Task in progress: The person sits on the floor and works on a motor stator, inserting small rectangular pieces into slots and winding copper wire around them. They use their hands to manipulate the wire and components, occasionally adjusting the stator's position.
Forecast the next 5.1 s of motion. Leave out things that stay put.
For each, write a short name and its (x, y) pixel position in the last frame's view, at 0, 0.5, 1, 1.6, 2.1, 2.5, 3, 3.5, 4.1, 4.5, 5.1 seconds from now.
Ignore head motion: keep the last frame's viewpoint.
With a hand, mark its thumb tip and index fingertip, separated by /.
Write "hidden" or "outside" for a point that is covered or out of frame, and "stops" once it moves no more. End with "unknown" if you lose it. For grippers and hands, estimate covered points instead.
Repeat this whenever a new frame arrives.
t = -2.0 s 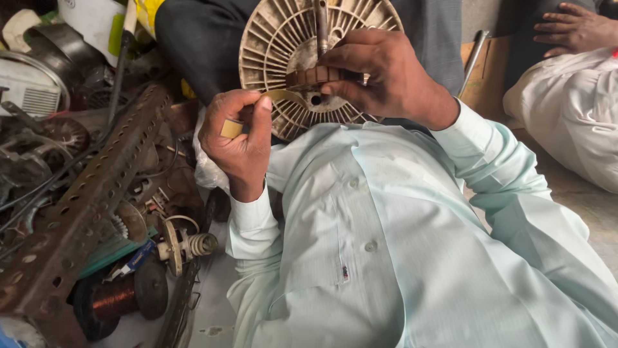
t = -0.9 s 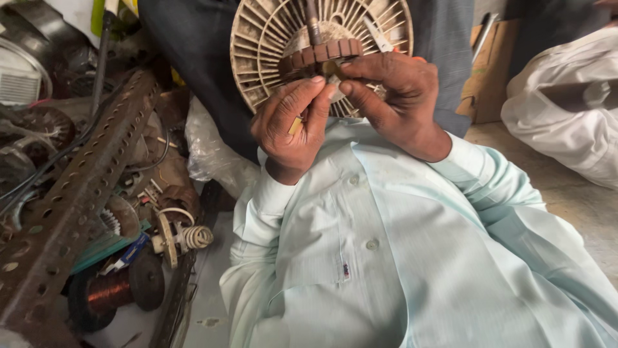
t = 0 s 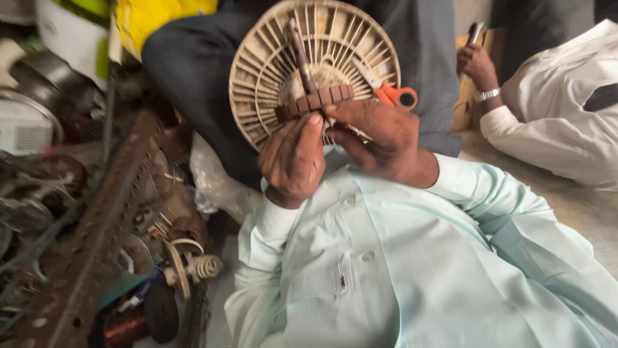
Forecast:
slotted motor stator with shaft: (314, 102) (327, 117) (325, 122) (328, 123) (316, 105) (316, 105) (316, 105) (317, 104) (316, 107) (320, 112) (321, 116)
yellow insulation strip: (326, 118) hidden hidden (323, 122) (307, 120) stops
yellow insulation strip: hidden hidden (278, 143) (277, 144) (299, 139) (317, 135) (340, 130) (338, 116) (344, 116) (344, 115) (344, 109)
left hand: (316, 120)/(313, 116) (324, 129)/(313, 103) (314, 136)/(298, 96) (315, 135)/(298, 105) (265, 222)/(284, 157) (371, 223)/(385, 175) (322, 142)/(311, 139) (345, 132)/(335, 132) (341, 130)/(337, 123) (333, 129)/(334, 118) (335, 124)/(293, 63)
right hand: (327, 132)/(332, 105) (330, 137)/(331, 98) (331, 140)/(328, 100) (340, 141)/(328, 119) (359, 161)/(356, 135) (353, 168)/(338, 158) (360, 125)/(359, 116) (348, 120)/(347, 106) (353, 129)/(349, 96) (343, 129)/(347, 100) (342, 125)/(341, 88)

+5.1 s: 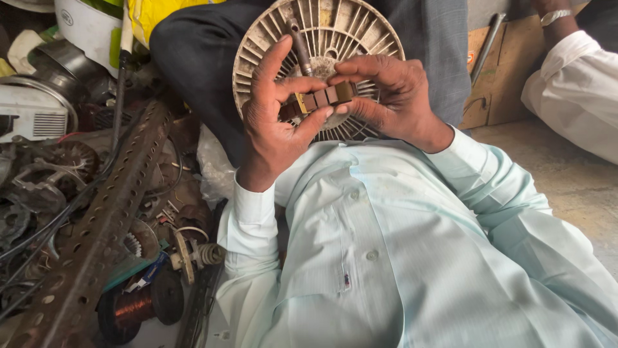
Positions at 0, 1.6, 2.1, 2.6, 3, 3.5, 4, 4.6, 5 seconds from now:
slotted motor stator with shaft: (318, 99) (325, 98) (339, 105) (344, 102) (347, 76) (352, 76) (321, 95) (308, 98) (320, 92)
left hand: (333, 108)/(283, 40) (295, 94)/(321, 89) (313, 97)/(336, 94) (315, 92)/(344, 88) (334, 83)/(330, 85) (335, 105)/(325, 112) (324, 109)/(293, 56) (330, 105)/(301, 69) (327, 105)/(321, 91)

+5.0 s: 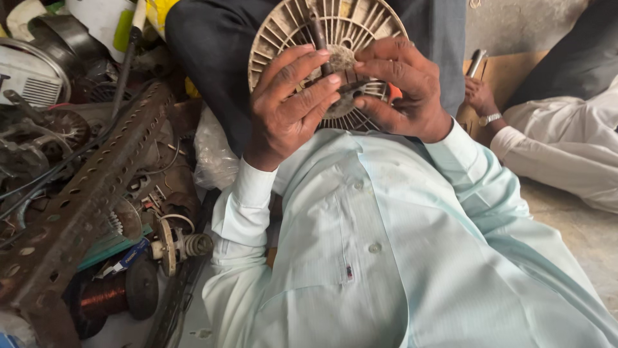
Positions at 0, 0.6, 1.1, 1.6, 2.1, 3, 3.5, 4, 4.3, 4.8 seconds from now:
slotted motor stator with shaft: (336, 82) (338, 81) (331, 80) (337, 103) (338, 91) (350, 64) (352, 64) (352, 70) (355, 64) (325, 77)
yellow insulation strip: (301, 91) (301, 91) (301, 91) (311, 93) (319, 94) hidden hidden hidden hidden hidden
yellow insulation strip: hidden (339, 75) (332, 76) (372, 112) (368, 87) (373, 60) (373, 60) (373, 60) (373, 60) hidden
left hand: (338, 98)/(338, 80) (339, 88)/(338, 82) (309, 103)/(298, 73) (315, 124)/(312, 108) (317, 102)/(308, 82) (323, 71)/(334, 64) (338, 76)/(335, 72) (338, 88)/(319, 97) (339, 92)/(324, 93) (338, 87)/(306, 28)
right hand: (355, 101)/(359, 66) (344, 91)/(349, 81) (356, 95)/(363, 61) (369, 98)/(363, 77) (364, 89)/(363, 68) (339, 98)/(337, 64) (339, 96)/(339, 68) (342, 96)/(341, 71) (343, 90)/(340, 62) (343, 93)/(331, 66)

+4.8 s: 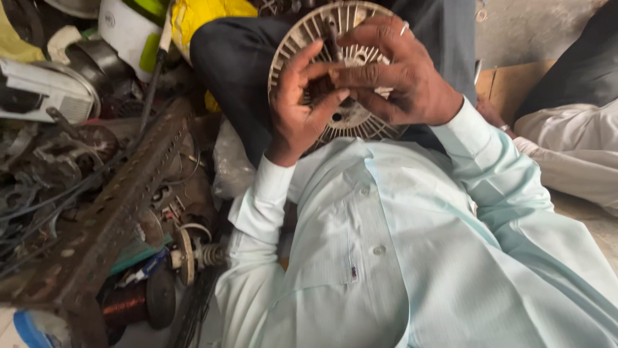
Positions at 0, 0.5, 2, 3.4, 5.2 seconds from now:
slotted motor stator with shaft: (333, 82) (336, 80) (339, 87) (362, 94) (346, 95)
left hand: (346, 91)/(316, 39) (347, 92)/(329, 59) (343, 100)/(325, 76) (334, 78)/(338, 68) (324, 92)/(327, 76)
right hand: (351, 97)/(338, 72) (356, 103)/(345, 75) (346, 96)/(342, 65) (365, 88)/(370, 64) (366, 87)/(364, 60)

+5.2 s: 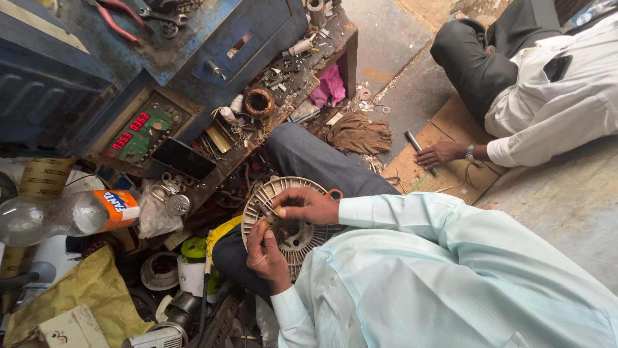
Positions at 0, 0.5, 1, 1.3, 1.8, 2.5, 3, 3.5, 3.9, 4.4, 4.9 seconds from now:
slotted motor stator with shaft: (280, 222) (279, 223) (274, 222) (247, 234) (246, 228) (255, 220) (260, 216) (259, 217) (266, 217) stops
yellow insulation strip: hidden (267, 219) (246, 231) (232, 239) (231, 231) (240, 224) (246, 222) (251, 225) stops
yellow insulation strip: (280, 211) (277, 209) (277, 209) (275, 209) (270, 209) (264, 209) (273, 201) (258, 206) (267, 206) stops
left hand: (268, 231)/(263, 222) (263, 230)/(257, 227) (271, 227)/(266, 224) (270, 228)/(261, 228) (269, 222)/(260, 222) (271, 221)/(264, 221) (280, 220)/(247, 213) (276, 232)/(262, 226) (275, 238)/(258, 229) (227, 267)/(221, 261) (224, 263)/(217, 258)
right hand: (284, 211)/(274, 199) (561, 71)/(565, 69) (366, 133)/(368, 123) (276, 218)/(262, 213) (271, 223)/(261, 216) (284, 210)/(277, 200) (290, 208)/(283, 199) (282, 212)/(276, 200) (286, 215)/(271, 194) (228, 143)/(226, 122) (242, 129)/(245, 126)

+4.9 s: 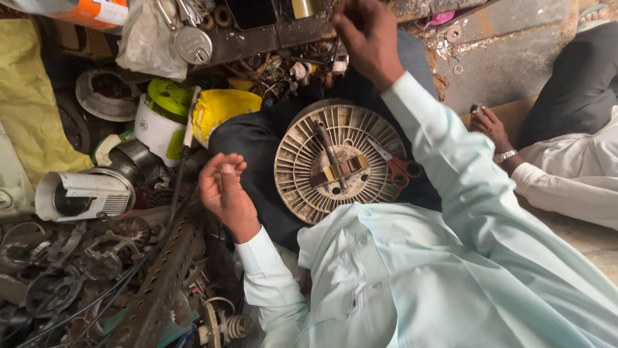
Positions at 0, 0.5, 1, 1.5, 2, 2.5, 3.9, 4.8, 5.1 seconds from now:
thin piece of wire: (335, 50) (341, 124) (352, 131) (363, 137) (372, 142) (355, 166) hidden hidden hidden
left hand: (228, 167)/(222, 157) (341, 165)/(314, 128) (250, 171)/(248, 172) (345, 205)/(327, 181) (339, 188)/(329, 180) (363, 176)/(352, 166) (342, 191)/(342, 189) (341, 198)/(337, 200) (340, 197)/(334, 198)
right hand: (339, 20)/(342, 16) (362, 113)/(356, 103) (508, 97)/(494, 90) (422, 152)/(394, 147) (413, 139)/(393, 128) (371, 159)/(359, 160) (376, 182)/(358, 153) (385, 243)/(357, 179) (368, 239)/(351, 189)

